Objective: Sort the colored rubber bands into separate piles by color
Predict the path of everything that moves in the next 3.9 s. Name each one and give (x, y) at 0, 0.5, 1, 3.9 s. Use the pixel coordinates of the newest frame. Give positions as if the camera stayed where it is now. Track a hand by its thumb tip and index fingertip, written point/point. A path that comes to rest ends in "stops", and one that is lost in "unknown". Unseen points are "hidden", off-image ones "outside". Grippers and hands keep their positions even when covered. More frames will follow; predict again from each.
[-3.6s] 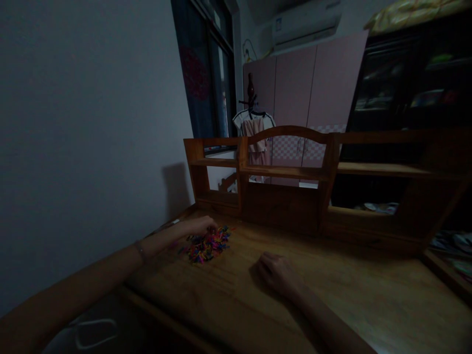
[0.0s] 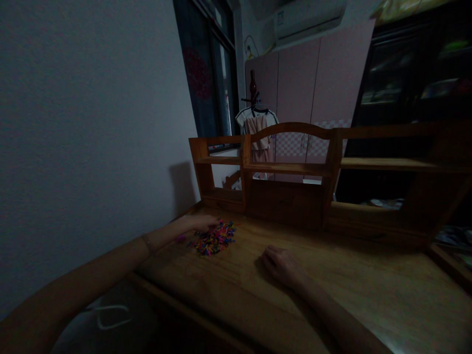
pile of multicolored rubber bands: (215, 238) (215, 238) (215, 239) (205, 237)
left hand: (208, 231)/(215, 231) (212, 231)/(212, 232) (212, 232)/(216, 232) (270, 299)/(278, 299)

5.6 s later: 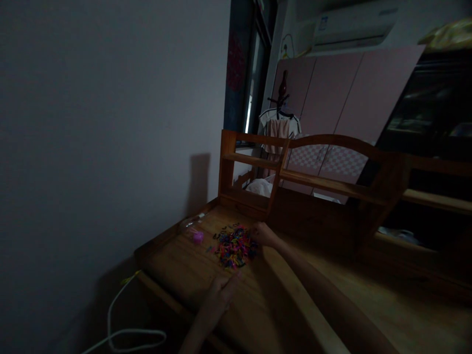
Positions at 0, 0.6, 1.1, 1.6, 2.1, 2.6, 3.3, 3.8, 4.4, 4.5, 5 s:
right hand: (254, 235)/(254, 237) (227, 268)/(227, 232) (228, 253)/(231, 242) (242, 234)/(236, 234) (246, 238)/(237, 230) unknown

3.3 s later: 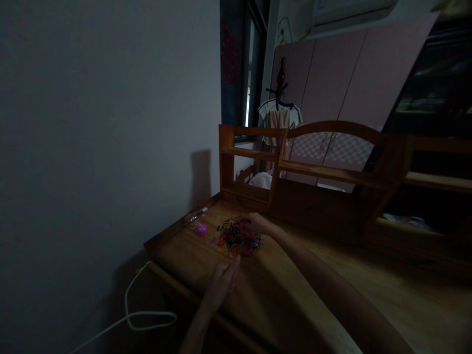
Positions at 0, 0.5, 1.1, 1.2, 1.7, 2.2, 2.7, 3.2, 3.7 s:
left hand: (239, 257)/(229, 276) (238, 258)/(229, 277) (239, 257)/(230, 277) (239, 257)/(229, 278) (239, 257)/(230, 278) (240, 258)/(230, 277) (233, 253)/(226, 263) (241, 250)/(231, 228) (247, 245)/(242, 226)
right hand: (242, 224)/(239, 226) (243, 245)/(240, 226) (241, 224)/(240, 219) (235, 234)/(236, 217) (225, 235)/(229, 229) (240, 211)/(241, 217) (246, 222)/(245, 223) (249, 227)/(252, 236) (260, 228)/(260, 233)

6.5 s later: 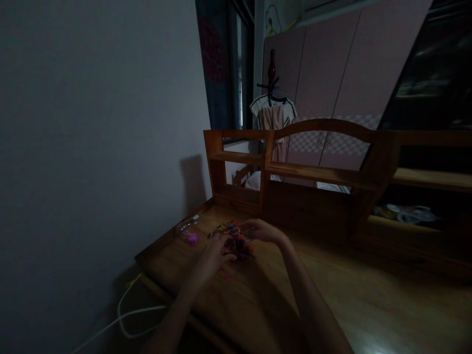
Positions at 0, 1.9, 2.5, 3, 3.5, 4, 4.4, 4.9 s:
right hand: (244, 236)/(237, 228) (246, 224)/(243, 222) (238, 237)/(233, 232) (236, 236)/(236, 233) (233, 243)/(240, 230) (235, 237)/(234, 239) (239, 229)/(235, 223) (238, 251)/(230, 236)

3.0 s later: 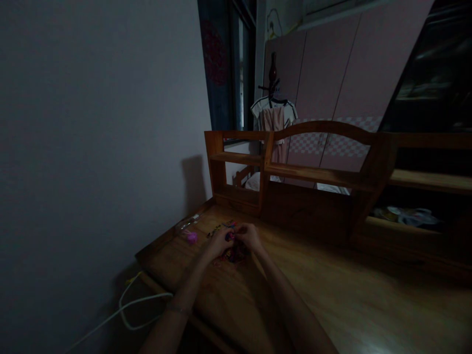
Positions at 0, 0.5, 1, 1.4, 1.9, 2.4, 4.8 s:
left hand: (233, 242)/(236, 233) (231, 224)/(231, 230) unknown
right hand: (236, 235)/(235, 232) (232, 243)/(239, 230) (234, 236)/(234, 239) (238, 228)/(234, 223) (236, 250)/(230, 235) (238, 226)/(237, 226) (236, 239)/(232, 234)

